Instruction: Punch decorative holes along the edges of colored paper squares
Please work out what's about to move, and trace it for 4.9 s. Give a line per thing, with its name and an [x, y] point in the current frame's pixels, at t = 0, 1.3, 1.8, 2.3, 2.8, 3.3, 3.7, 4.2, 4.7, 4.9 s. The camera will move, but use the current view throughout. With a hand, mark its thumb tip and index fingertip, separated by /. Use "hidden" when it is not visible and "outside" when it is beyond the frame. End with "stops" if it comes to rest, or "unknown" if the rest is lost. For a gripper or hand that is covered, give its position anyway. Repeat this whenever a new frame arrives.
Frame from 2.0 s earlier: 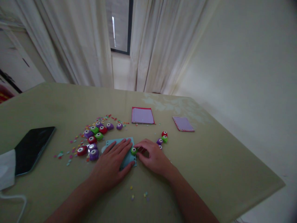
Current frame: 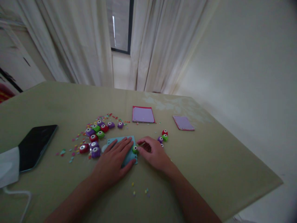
green craft punch: [135, 149] [139, 145] [138, 145] [138, 146] [137, 145] [136, 145] [138, 145] [156, 139] stops
purple craft punch: [96, 152] [96, 152] [96, 152] [96, 152] [96, 152] [96, 152] [96, 152] [96, 152] [107, 139] [137, 134]
right hand: [138, 149]/[136, 145] [135, 149]/[138, 147] [134, 149]/[137, 147] [133, 148]/[138, 148] [134, 148]/[138, 148] [133, 148]/[139, 148] [130, 149]/[142, 148] [144, 134]/[142, 131] [101, 143]/[104, 140] [135, 133]/[137, 131]

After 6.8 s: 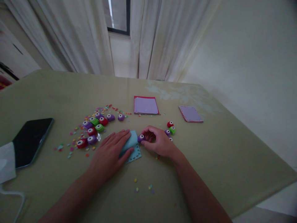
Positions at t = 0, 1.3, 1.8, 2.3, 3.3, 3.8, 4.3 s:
right hand: [141, 143]/[142, 137] [138, 143]/[136, 138] [139, 142]/[137, 138] [140, 144]/[137, 139] [140, 141]/[137, 138] [136, 136]/[140, 135] [135, 140]/[141, 136]

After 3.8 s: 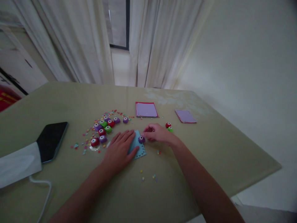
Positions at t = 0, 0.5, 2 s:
right hand: [140, 135]/[143, 135] [139, 139]/[144, 136] [138, 139]/[148, 142]

